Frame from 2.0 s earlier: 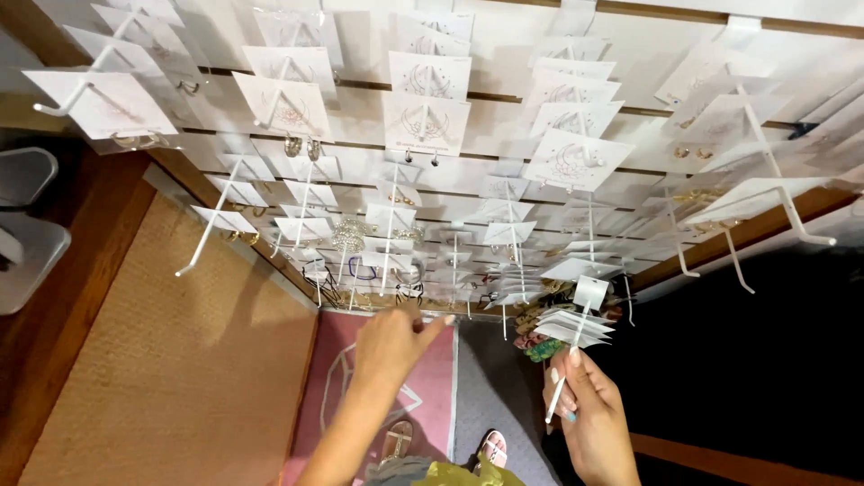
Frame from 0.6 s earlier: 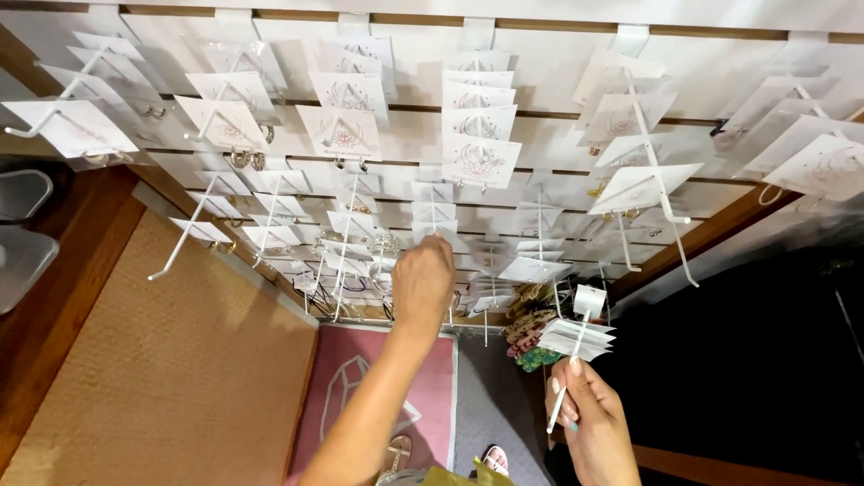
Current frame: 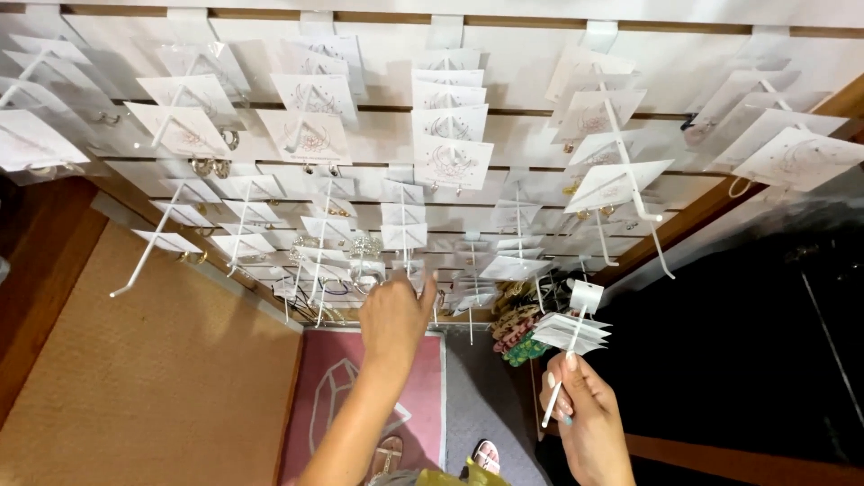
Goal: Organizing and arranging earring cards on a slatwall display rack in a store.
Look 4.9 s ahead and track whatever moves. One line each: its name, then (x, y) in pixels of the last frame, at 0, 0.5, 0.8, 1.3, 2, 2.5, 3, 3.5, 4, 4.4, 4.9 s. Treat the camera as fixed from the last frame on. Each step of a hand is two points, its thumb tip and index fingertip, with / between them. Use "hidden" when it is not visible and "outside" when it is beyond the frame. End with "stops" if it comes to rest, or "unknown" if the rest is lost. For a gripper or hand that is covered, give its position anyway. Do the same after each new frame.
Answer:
white display hook with hoop earring cards: (574, 332) (615, 339) (622, 335) (629, 333) (627, 334) (627, 338) (623, 337) (634, 337) (643, 345) (634, 360) (628, 377)
white earring card: (513, 269) (520, 266) (513, 261) (501, 247) (485, 254) (478, 267) stops
small bunch of white earring cards: (518, 248) (518, 248) (518, 248) (518, 248) (518, 248) (518, 248) (489, 246) (495, 229) (483, 225) stops
left hand: (434, 277)/(416, 314) (530, 277)/(510, 279) (527, 263)/(513, 263) (512, 257)/(509, 266) (490, 261)/(480, 268) (468, 290)/(454, 287) (449, 283)/(471, 252) (448, 255)/(477, 229) (442, 220)/(465, 211) (449, 205)/(457, 207) (453, 192)/(466, 188)
right hand: (565, 356)/(553, 390) (606, 358)/(593, 392) (619, 354)/(608, 389) (628, 353)/(621, 389) (628, 354)/(624, 390) (628, 357)/(625, 393) (624, 358)/(621, 394) (634, 359)/(629, 393) (637, 364)/(624, 399) (623, 381)/(609, 414) (615, 397)/(597, 425)

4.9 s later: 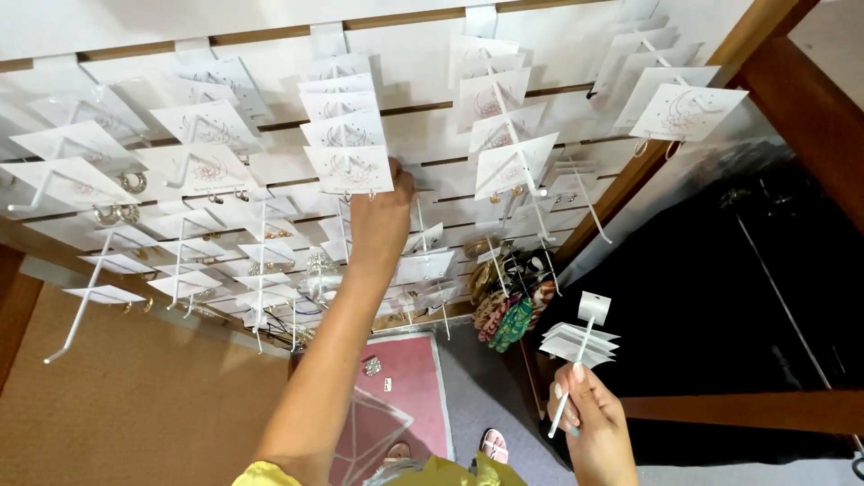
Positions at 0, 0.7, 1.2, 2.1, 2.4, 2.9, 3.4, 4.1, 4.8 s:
white display hook with hoop earring cards: (581, 346) (584, 345) (580, 339) (589, 339) (605, 328) (612, 311) (597, 318) (528, 343) (437, 347)
left hand: (390, 194)/(401, 188) (385, 216)/(403, 213) (415, 248)/(417, 250) (497, 263)/(496, 247) (545, 251)/(556, 230) (537, 240)/(546, 234) (545, 308)/(537, 276) (521, 334)/(514, 356) (435, 337)/(415, 367)
right hand: (572, 367)/(558, 397) (574, 365)/(558, 397) (571, 359)/(555, 393) (580, 360)/(568, 391) (599, 347)/(590, 383) (610, 330)/(607, 362) (599, 343)/(603, 375) (534, 358)/(536, 393) (516, 217)/(530, 189)

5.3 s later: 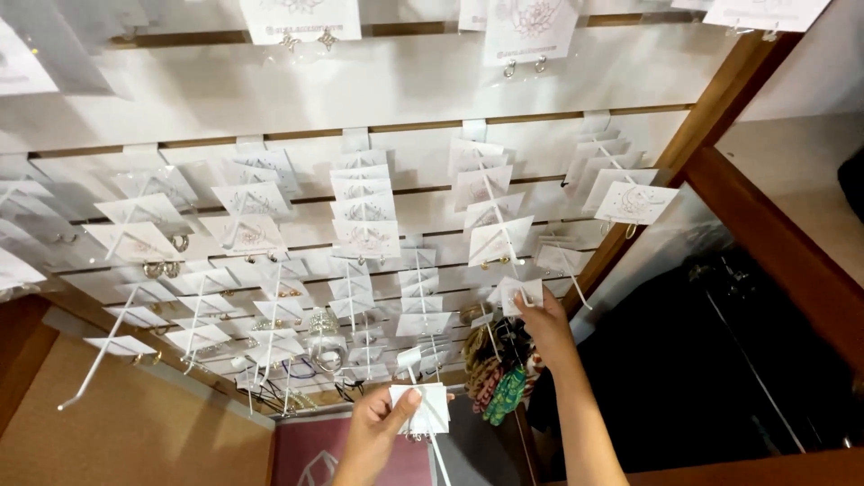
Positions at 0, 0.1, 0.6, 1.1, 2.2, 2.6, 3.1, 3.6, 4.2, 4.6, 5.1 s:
white display hook with hoop earring cards: (421, 408) (421, 406) (434, 399) (444, 387) (433, 388) (451, 392) (466, 393) (499, 367) (501, 345) (506, 341) (509, 364)
stack of cards with long dangling earrings: (518, 296) (524, 312) (532, 312) (542, 337) (506, 290) (803, 286) outside (642, 347) (568, 406) (589, 406) (626, 367)
white metal display hook: (513, 270) (513, 270) (513, 270) (523, 285) (535, 254) outside outside (857, 268) stops
left hand: (416, 395)/(394, 424) (415, 394)/(399, 423) (428, 385)/(415, 414) (439, 372)/(423, 400) (427, 375)/(412, 400) (447, 377)/(419, 399) (464, 378)/(438, 399) (499, 354)/(485, 376) (497, 327)/(471, 352) (497, 324)/(495, 331) (500, 337)/(499, 358)
right hand: (515, 298)/(515, 284) (521, 313)/(526, 295) (529, 313)/(540, 292) (537, 326)/(526, 300) (520, 280)/(516, 269) (831, 240)/(842, 239) outside (637, 314)/(633, 300) (554, 367)/(539, 367) (576, 371)/(564, 361) (626, 331)/(610, 331)

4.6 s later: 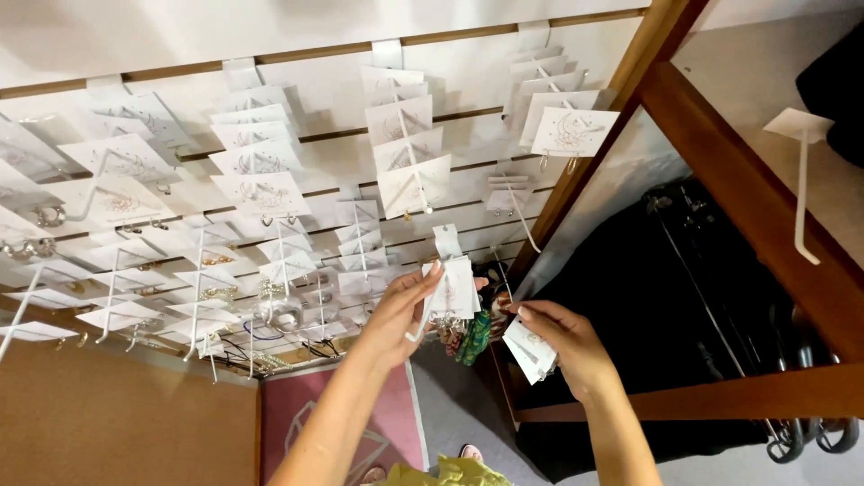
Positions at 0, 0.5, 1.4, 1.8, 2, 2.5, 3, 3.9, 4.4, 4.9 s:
white display hook with hoop earring cards: (450, 290) (451, 315) (403, 378) (374, 382) (337, 376) (310, 381) (315, 377) (434, 320) (541, 259) (533, 218)
stack of cards with long dangling earrings: (531, 350) (570, 307) (550, 233) (545, 231) (549, 225) (556, 221) (486, 230) (508, 382) (567, 343) (558, 312)
white display hook with stud earring cards: (509, 196) (509, 196) (512, 195) (512, 195) (511, 190) (508, 192) (445, 217) (446, 209) stops
left hand: (438, 274)/(439, 281) (440, 288)/(440, 309) (396, 364)/(388, 362) (366, 368)/(373, 361) (331, 360)/(348, 360) (302, 368)/(318, 369) (309, 363)/(325, 368) (430, 311)/(430, 326) (528, 244)/(526, 274) (518, 207)/(535, 208)
right hand: (522, 314)/(512, 306) (575, 270)/(561, 271) (523, 205)/(518, 219) (525, 200)/(519, 211) (527, 198)/(524, 201) (527, 199)/(522, 197) (454, 216)/(458, 222) (480, 346)/(473, 354) (537, 301)/(524, 301) (527, 273)/(519, 289)

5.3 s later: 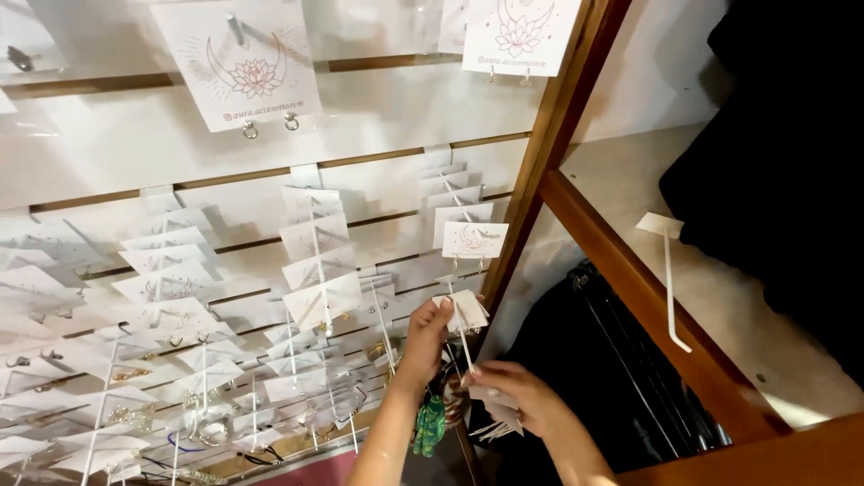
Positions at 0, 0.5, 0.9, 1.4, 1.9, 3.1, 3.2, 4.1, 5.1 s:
white display hook with hoop earring cards: (462, 312) (461, 307) (464, 284) (459, 284) stops
stack of cards with long dangling earrings: (497, 406) (501, 376) (489, 334) (482, 355) (487, 337) (499, 355) (495, 348) (493, 351) (505, 372)
left hand: (450, 301)/(461, 306) (453, 287)/(437, 314) (455, 268)/(454, 281) (449, 277)/(449, 276) (446, 315)/(433, 289) (437, 316)/(423, 291) (437, 311)/(429, 287) (438, 307)/(434, 284) (446, 333)/(432, 301)
right hand: (473, 372)/(464, 382) (491, 335)/(497, 341) (477, 291)/(485, 298) (471, 317)/(477, 316) (476, 309)/(478, 281) (478, 324)/(485, 279) (472, 322)/(477, 273) (469, 327)/(471, 278) (479, 343)/(482, 294)

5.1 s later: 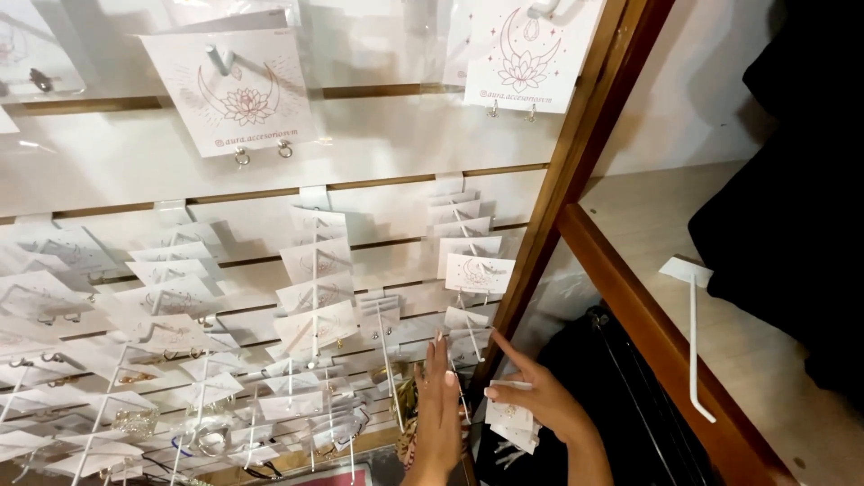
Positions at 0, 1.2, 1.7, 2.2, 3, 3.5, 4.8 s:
stack of cards with long dangling earrings: (512, 420) (506, 416) (494, 407) (501, 427) (469, 412) (405, 410) (359, 463)
left hand: (450, 373)/(440, 335) (441, 376)/(445, 336) (433, 364)/(430, 328) (445, 374)/(444, 341) (467, 440)/(474, 410) (403, 435)/(414, 410) (333, 467)/(359, 479)
right hand: (486, 386)/(494, 332) (480, 388)/(495, 334) (469, 377)/(487, 318) (474, 398)/(490, 337) (464, 383)/(473, 354) (420, 399)/(423, 359) (378, 466)/(379, 464)

